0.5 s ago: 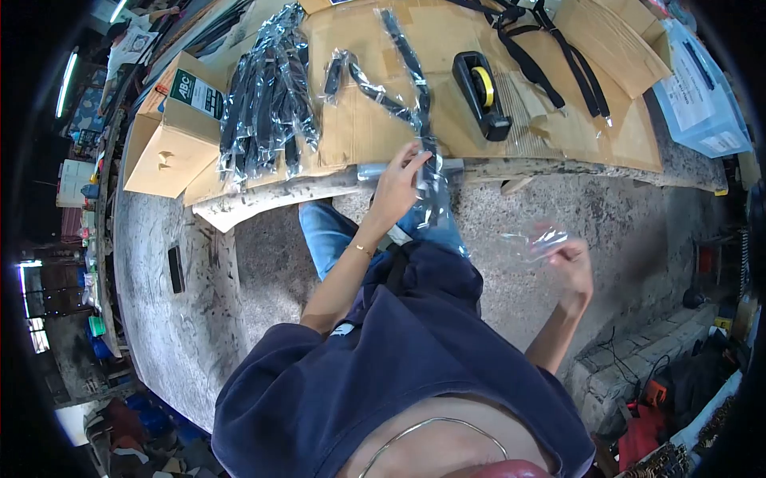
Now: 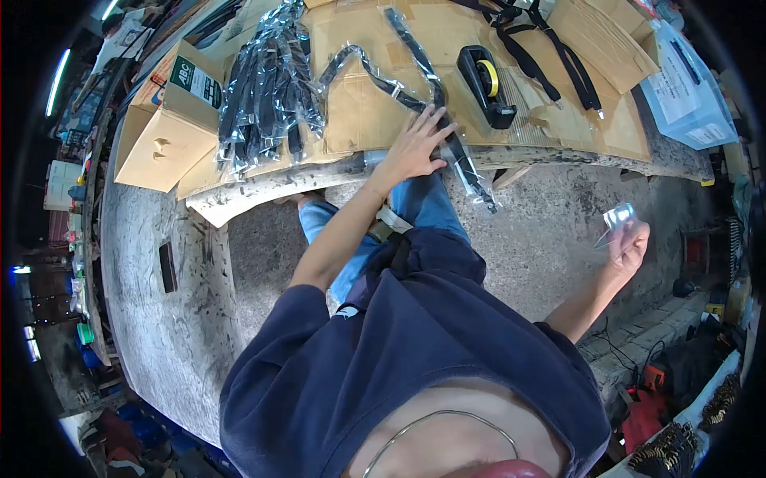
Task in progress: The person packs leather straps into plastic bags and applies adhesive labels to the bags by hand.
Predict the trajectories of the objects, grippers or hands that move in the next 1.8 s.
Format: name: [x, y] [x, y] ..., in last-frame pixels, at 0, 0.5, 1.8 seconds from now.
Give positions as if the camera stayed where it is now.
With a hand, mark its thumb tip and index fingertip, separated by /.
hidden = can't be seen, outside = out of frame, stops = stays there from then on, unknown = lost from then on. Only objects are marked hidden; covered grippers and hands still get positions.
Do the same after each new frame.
black strap in clear plastic sleeves: [438, 108] [439, 109] [395, 58]
long clear plastic bag: [615, 222] [576, 252] hidden
left hand: [443, 157]/[453, 123] [452, 161]/[457, 124] [398, 80]/[389, 61]
right hand: [627, 248]/[623, 243] [645, 285]/[647, 282] outside/[507, 1]

